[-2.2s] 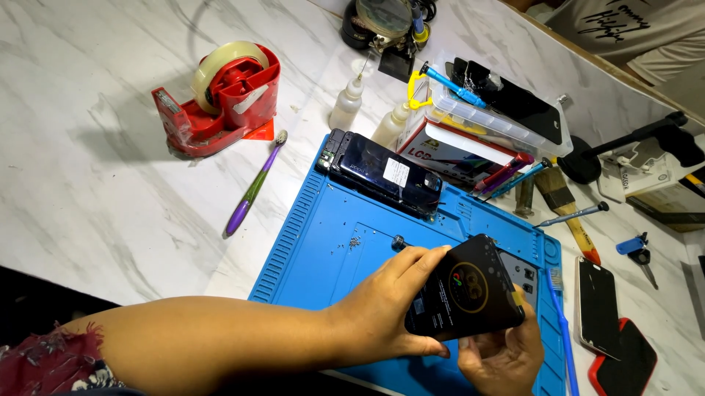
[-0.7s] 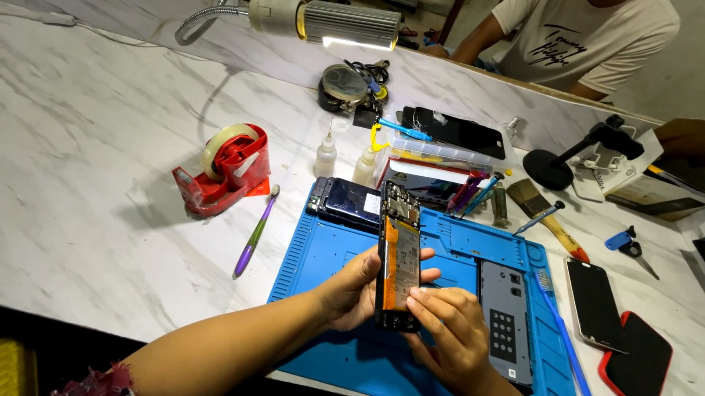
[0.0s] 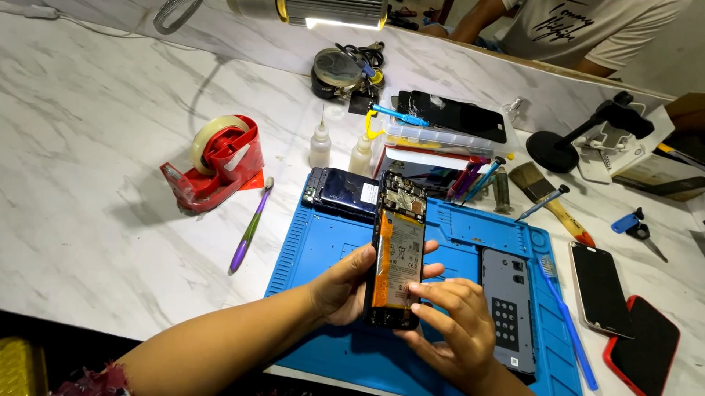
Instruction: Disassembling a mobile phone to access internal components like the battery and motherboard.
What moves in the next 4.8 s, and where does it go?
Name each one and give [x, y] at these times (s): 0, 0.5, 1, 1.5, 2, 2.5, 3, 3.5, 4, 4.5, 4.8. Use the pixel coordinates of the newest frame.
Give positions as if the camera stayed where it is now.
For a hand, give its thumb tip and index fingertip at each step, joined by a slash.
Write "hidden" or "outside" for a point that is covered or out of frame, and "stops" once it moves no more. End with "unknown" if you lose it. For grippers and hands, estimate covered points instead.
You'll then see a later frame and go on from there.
opened phone with exposed battery: [398, 251] [391, 252] [389, 255] [392, 265] [394, 264] [413, 305] [415, 324] [401, 301] [393, 306] [385, 311] [397, 309]
black phone in case with white ring: hidden hidden hidden hidden hidden hidden hidden hidden outside outside [476, 18]
left hand: [371, 251]/[425, 241] [368, 242]/[432, 249] [397, 256]/[398, 244] [399, 274]/[391, 244] [399, 275]/[397, 245] [404, 311]/[424, 277] [411, 313]/[430, 292] [409, 318]/[428, 287] [415, 299]/[420, 272] [404, 288]/[413, 266] [392, 285]/[404, 267]
right hand: [400, 333]/[416, 310] [394, 335]/[420, 319] [422, 302]/[438, 275] [421, 78]/[444, 33] outside outside outside outside outside outside [504, 56]/[527, 38]

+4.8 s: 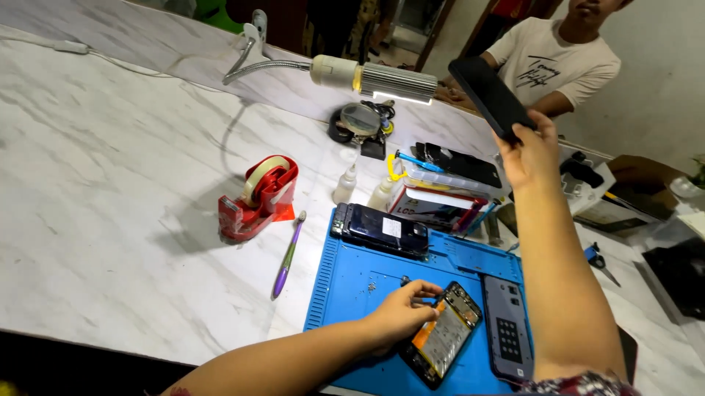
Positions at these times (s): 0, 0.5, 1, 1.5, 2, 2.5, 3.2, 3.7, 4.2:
opened phone with exposed battery: [443, 334] [474, 328] stops
black phone in case with white ring: [492, 99] [511, 285] [476, 322] [469, 319] [468, 318] [440, 302] [433, 308] [431, 310] [435, 319]
left hand: [436, 313]/[443, 297] [460, 305]/[439, 248] [459, 305]/[455, 295] [459, 306]/[423, 231] [474, 324]/[432, 232] [393, 254]/[465, 267] [398, 248]/[470, 262] [398, 252]/[474, 301] [403, 255]/[486, 314]
right hand: [513, 128]/[530, 116] [524, 343]/[559, 318] [490, 388]/[488, 381] [475, 380]/[497, 363] [465, 362]/[481, 342] [447, 363]/[470, 323] [419, 374]/[452, 339] [417, 375]/[451, 339] [417, 387]/[452, 350]

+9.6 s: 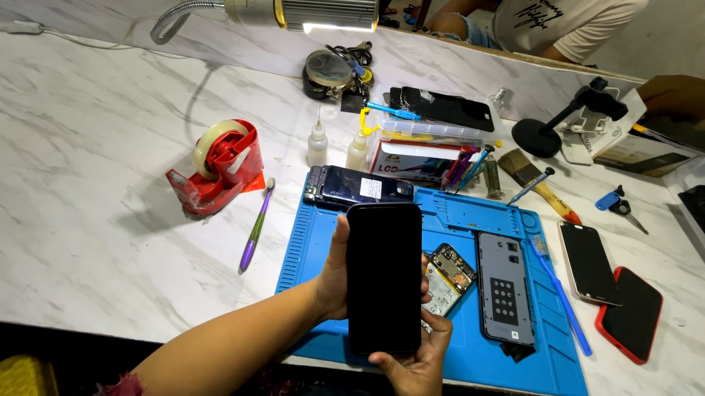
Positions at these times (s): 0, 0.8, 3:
black phone in case with white ring: [384, 278] [385, 280] [379, 260]
left hand: [339, 220]/[426, 267] [340, 219]/[426, 268] [352, 201]/[414, 251]

